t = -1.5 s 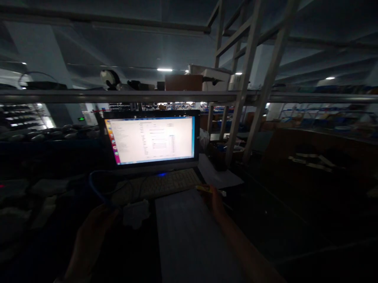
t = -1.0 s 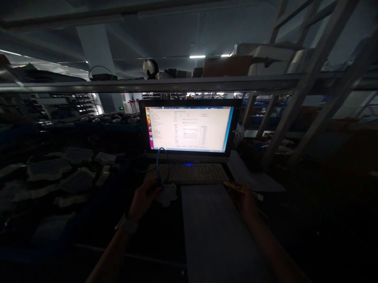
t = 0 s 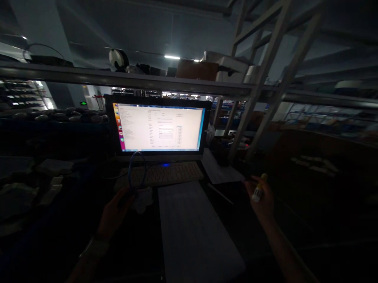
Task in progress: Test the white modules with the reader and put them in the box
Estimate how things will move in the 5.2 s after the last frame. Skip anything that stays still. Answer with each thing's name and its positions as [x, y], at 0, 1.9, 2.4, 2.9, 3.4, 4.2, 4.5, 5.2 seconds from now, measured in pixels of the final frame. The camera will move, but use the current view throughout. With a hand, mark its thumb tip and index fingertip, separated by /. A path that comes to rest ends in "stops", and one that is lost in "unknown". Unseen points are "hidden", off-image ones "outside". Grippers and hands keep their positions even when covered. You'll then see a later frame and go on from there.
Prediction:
yellow-tipped white marker: [259, 189] [261, 200] [261, 200] [264, 199] [226, 186] [228, 190] stops
reader with blue cable: [131, 191] [133, 194] [132, 194] [115, 200] [117, 201] [113, 201] stops
left hand: [133, 197]/[131, 190] [133, 198]/[133, 192] [133, 198]/[132, 192] [123, 199]/[117, 194] [123, 200]/[117, 195] [121, 198]/[113, 194] stops
right hand: [246, 184]/[249, 179] [247, 199]/[250, 191] [247, 199]/[250, 191] [251, 196]/[253, 190] [218, 181]/[219, 177] [222, 184]/[218, 184] stops

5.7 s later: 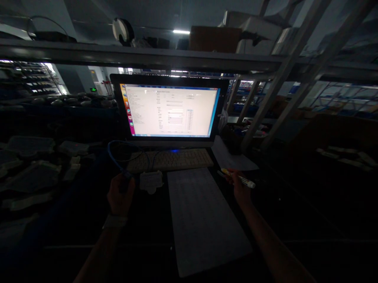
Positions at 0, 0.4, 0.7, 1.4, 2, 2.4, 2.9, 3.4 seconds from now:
yellow-tipped white marker: [239, 178] [239, 178] [239, 178] [239, 178] [237, 180] [239, 181] [237, 182] [227, 186]
right hand: [233, 172]/[227, 172] [233, 172]/[228, 172] [233, 172]/[227, 172] [234, 172]/[227, 172] [227, 173]/[227, 172] [226, 173]/[226, 173] [223, 175]/[225, 171] [213, 185]/[215, 186]

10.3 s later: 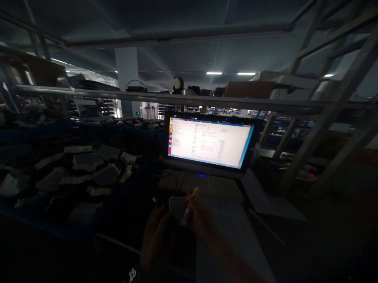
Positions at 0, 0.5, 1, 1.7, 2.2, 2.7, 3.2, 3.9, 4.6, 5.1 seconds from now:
yellow-tipped white marker: [190, 208] [259, 214] [266, 221] stops
left hand: [168, 227]/[170, 213] [179, 216]/[180, 208] [179, 210]/[179, 203] unknown
right hand: [185, 216]/[184, 203] [241, 208]/[254, 206] [253, 208]/[260, 216] stops

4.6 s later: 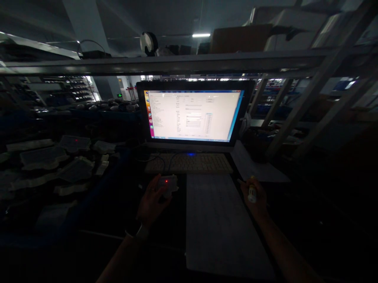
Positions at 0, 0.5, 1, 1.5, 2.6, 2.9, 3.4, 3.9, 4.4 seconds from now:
yellow-tipped white marker: [252, 191] [252, 192] [252, 191] [252, 191] [253, 191] [252, 191] [253, 192] [257, 194] [317, 209]
reader with blue cable: hidden hidden hidden hidden hidden [141, 181] [153, 179] [156, 179] [157, 178]
left hand: [168, 195]/[168, 186] [168, 195]/[168, 186] [167, 195]/[168, 187] [168, 195]/[168, 185] [151, 179]/[142, 180] [149, 182]/[144, 177] [156, 181]/[153, 173] [158, 181]/[157, 173] [158, 183]/[155, 176]
right hand: [241, 182]/[247, 187] [241, 182]/[247, 187] [241, 183]/[247, 187] [240, 181]/[247, 187] [240, 181]/[247, 187] [241, 181]/[247, 187] [241, 181]/[248, 187] [246, 182]/[252, 189] [299, 200]/[307, 194]

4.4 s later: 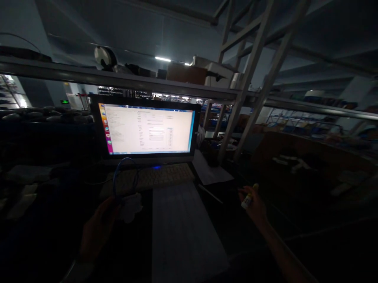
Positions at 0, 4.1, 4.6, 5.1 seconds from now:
yellow-tipped white marker: [249, 197] [242, 200] [242, 200] hidden
right hand: [239, 194]/[243, 188] [236, 200]/[234, 192] [236, 200]/[234, 193] unknown

